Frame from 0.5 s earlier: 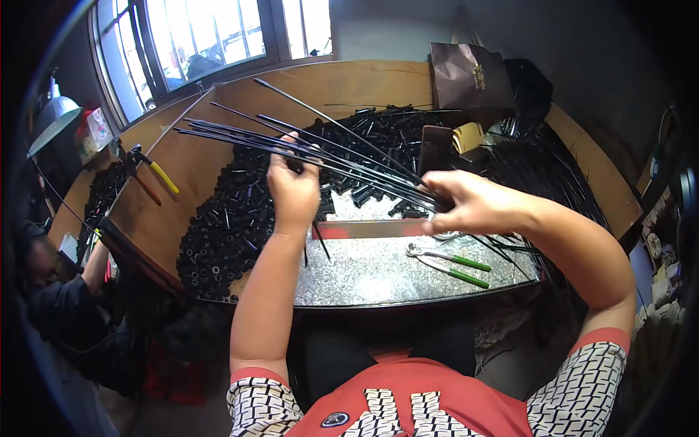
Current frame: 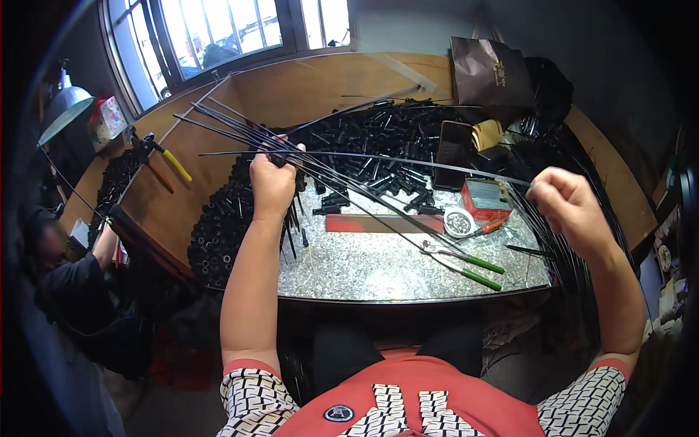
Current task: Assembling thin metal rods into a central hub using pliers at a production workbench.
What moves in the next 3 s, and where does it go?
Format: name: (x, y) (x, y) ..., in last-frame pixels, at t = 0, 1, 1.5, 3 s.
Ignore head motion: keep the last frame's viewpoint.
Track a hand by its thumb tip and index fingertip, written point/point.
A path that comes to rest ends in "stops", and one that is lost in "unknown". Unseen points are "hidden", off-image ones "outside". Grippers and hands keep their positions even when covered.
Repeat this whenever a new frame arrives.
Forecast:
bundle of thin black metal rods with hub: (306, 166) (305, 182) (314, 184) (405, 186)
single thin black metal rod: (382, 158) (461, 76) (565, 115) hidden
left hand: (301, 148)/(289, 142) (313, 142)/(320, 140) (325, 145)/(331, 145) (387, 146)/(381, 142)
right hand: (533, 185)/(533, 200) (511, 146)/(507, 155) (576, 150)/(574, 153) (463, 282)/(446, 254)

